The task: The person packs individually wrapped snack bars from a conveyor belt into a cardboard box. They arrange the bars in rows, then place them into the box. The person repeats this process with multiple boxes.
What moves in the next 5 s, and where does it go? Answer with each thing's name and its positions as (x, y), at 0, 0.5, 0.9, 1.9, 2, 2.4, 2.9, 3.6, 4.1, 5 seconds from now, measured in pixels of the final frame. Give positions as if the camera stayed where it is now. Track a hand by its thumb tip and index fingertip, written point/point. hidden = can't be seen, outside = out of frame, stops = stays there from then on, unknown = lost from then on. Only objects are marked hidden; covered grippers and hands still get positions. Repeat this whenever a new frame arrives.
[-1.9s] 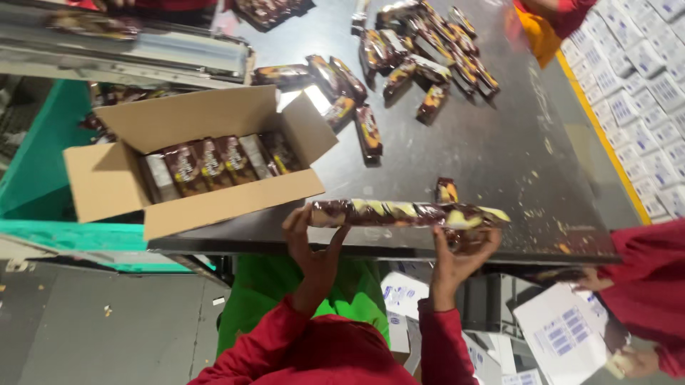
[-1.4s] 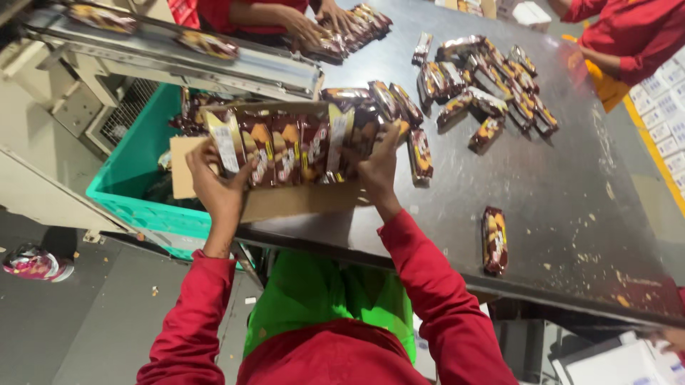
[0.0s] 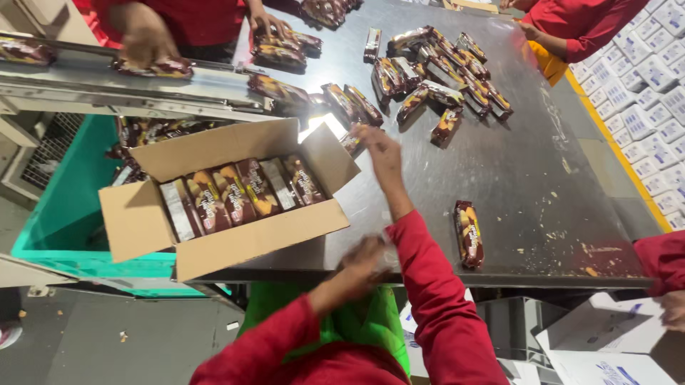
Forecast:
row of brown snack packs: hidden hidden hidden (386, 219) (385, 215) (377, 209) (359, 209) (377, 219) (375, 216) (387, 231)
left hand: (388, 273)/(389, 248) (364, 203)/(342, 178) (360, 194)/(342, 169) (362, 216)/(357, 201) (360, 219)/(357, 202) (383, 248)/(366, 218) (373, 220)/(356, 210) (377, 232)/(361, 203) (378, 223)/(365, 195) (359, 237)/(330, 223)
right hand: (365, 133)/(356, 130) (388, 125)/(390, 123) (317, 115)/(332, 97) (411, 207)/(422, 192) (416, 203)/(433, 192) (387, 205)/(396, 181) (422, 196)/(440, 182) (473, 211)/(496, 197) (443, 189)/(460, 171) (422, 238)/(436, 228)

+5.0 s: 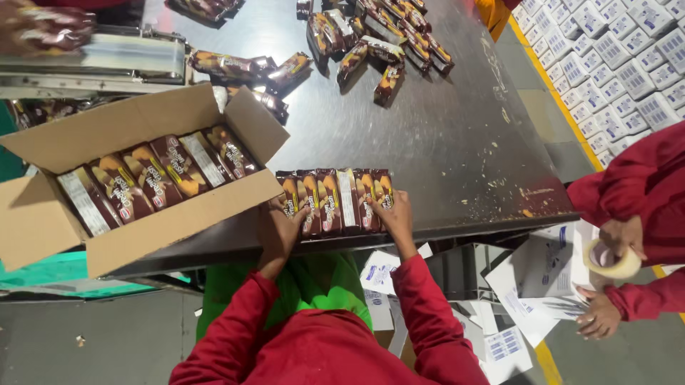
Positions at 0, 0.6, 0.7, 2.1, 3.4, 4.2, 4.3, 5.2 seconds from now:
cardboard box: (148, 180) (148, 180) (148, 180) (259, 188) (492, 120) stops
row of brown snack packs: (335, 201) (246, 152) (145, 139) (254, 179) hidden hidden (503, 100) (503, 100)
left hand: (307, 210)/(277, 199) (184, 201)/(85, 197) (104, 184)/outside (198, 178)/(177, 167) (362, 209)/(356, 177) (362, 207)/(357, 174) (362, 208)/(356, 175) (213, 201)/(197, 171)
right hand: (370, 205)/(384, 193) (318, 160)/(362, 132) (229, 134)/(271, 87) (347, 177)/(356, 154) (417, 261)/(428, 261) (357, 229)/(352, 223) (365, 240)/(366, 237) (424, 230)/(431, 229)

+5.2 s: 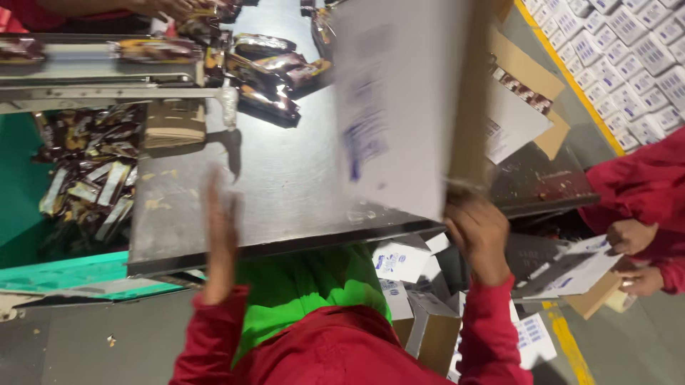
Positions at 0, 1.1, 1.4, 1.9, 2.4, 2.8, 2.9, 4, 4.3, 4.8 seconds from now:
cardboard box: (412, 107) (268, 169) (269, 173) (265, 170) (249, 151) (172, 174) (171, 177) (156, 179) stops
left hand: (239, 195)/(222, 167) (184, 197)/(180, 189) (168, 189)/(130, 168) (193, 153)/(186, 145) (178, 138)/(152, 123) (278, 202)/(256, 178) (314, 215)/(304, 191) (314, 153)/(285, 135) (322, 156)/(296, 147) (327, 184)/(310, 165)
right hand: (444, 214)/(450, 212) (345, 139)/(334, 140) (363, 92)/(368, 77) (294, 207)/(286, 190) (259, 198)/(269, 180) (207, 222)/(194, 191) (230, 201)/(215, 176) (217, 54)/(225, 62) (275, 76)/(282, 78) (339, 152)/(343, 145)

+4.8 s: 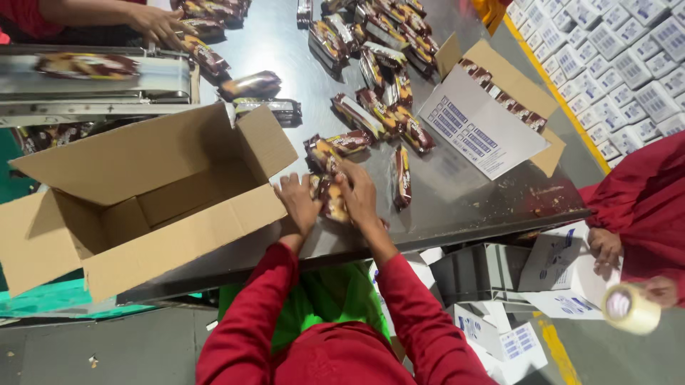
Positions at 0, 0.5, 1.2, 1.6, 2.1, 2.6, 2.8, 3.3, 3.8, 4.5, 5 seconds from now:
row of brown snack packs: (332, 187) (332, 199) (347, 196) (348, 193) (353, 194) (348, 190) (351, 200) (328, 195) (325, 206) (340, 208) (348, 205)
left hand: (325, 195)/(308, 175) (321, 211)/(297, 194) (319, 206)/(293, 188) (315, 203)/(285, 183) (356, 227)/(318, 193) (336, 204)/(310, 192) (340, 203)/(311, 191) (328, 215)/(306, 188) (329, 222)/(315, 184) (339, 233)/(324, 197) (321, 206)/(297, 204)
right hand: (340, 165)/(342, 157) (322, 184)/(324, 163) (367, 181)/(363, 165) (346, 194)/(357, 173) (372, 176)/(391, 158) (383, 176)/(394, 154) (367, 190)/(382, 170) (435, 168)/(447, 160) (368, 161)/(367, 155) (396, 213)/(395, 202) (390, 195)/(395, 189)

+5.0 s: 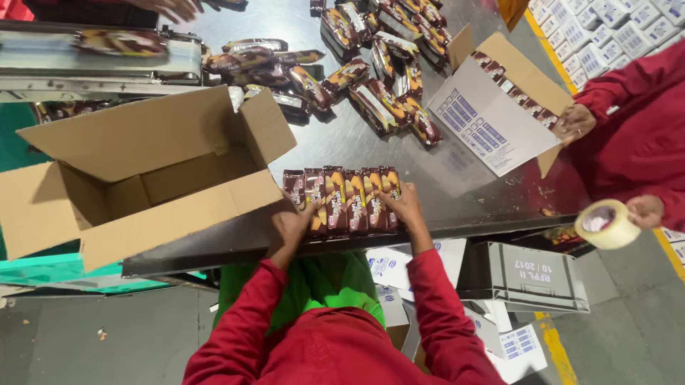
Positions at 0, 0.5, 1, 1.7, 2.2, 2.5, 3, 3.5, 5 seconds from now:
row of brown snack packs: (342, 200) (385, 214) (131, 171) (168, 179) (180, 179) (185, 172) (170, 187) stops
row of brown snack packs: hidden hidden hidden hidden hidden hidden (372, 111) (366, 106) (334, 204)
left hand: (316, 200)/(293, 198) (321, 231)/(266, 215) (85, 192)/outside (149, 212)/(136, 181) (150, 196)/(154, 175) (168, 203)/(170, 174) (346, 233)/(338, 188) (313, 97)/(282, 80) (323, 240)/(308, 201)
right hand: (385, 190)/(390, 185) (421, 230)/(476, 210) (199, 158)/(237, 119) (202, 176)/(174, 154) (213, 190)/(190, 162) (206, 158)/(190, 136) (376, 116)/(395, 98) (352, 112)/(378, 95) (371, 186)/(380, 165)

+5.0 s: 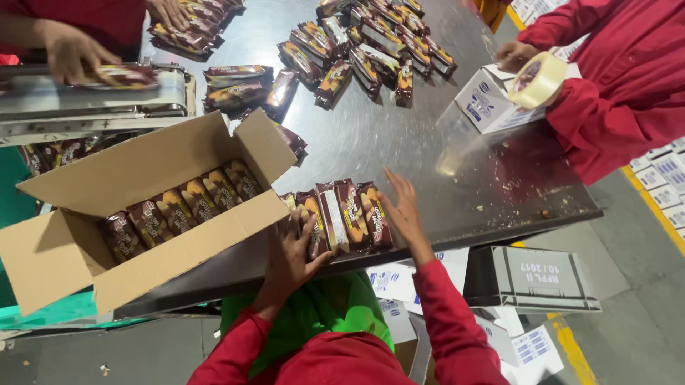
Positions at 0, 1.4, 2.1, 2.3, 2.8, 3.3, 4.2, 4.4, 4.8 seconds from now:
cardboard box: (155, 209) (155, 209) (155, 209) (155, 209) (155, 209) (156, 193) (138, 196) stops
row of brown snack packs: (337, 217) (342, 219) (342, 221) (364, 234) (145, 198) (155, 187) (156, 195) stops
left hand: (328, 254)/(311, 217) (329, 250)/(311, 211) (313, 229)/(272, 215) (314, 255)/(272, 241) (105, 227)/(2, 231) (97, 222)/(45, 204) (193, 212)/(170, 182) (328, 243)/(328, 210) (324, 214)/(314, 181)
right hand: (373, 197)/(381, 176) (385, 237)/(392, 215) (374, 220)/(395, 201) (392, 239)/(430, 218) (217, 178)/(256, 132) (222, 143)/(232, 119) (204, 160)/(202, 148) (304, 114)/(301, 107) (250, 76)/(262, 46)

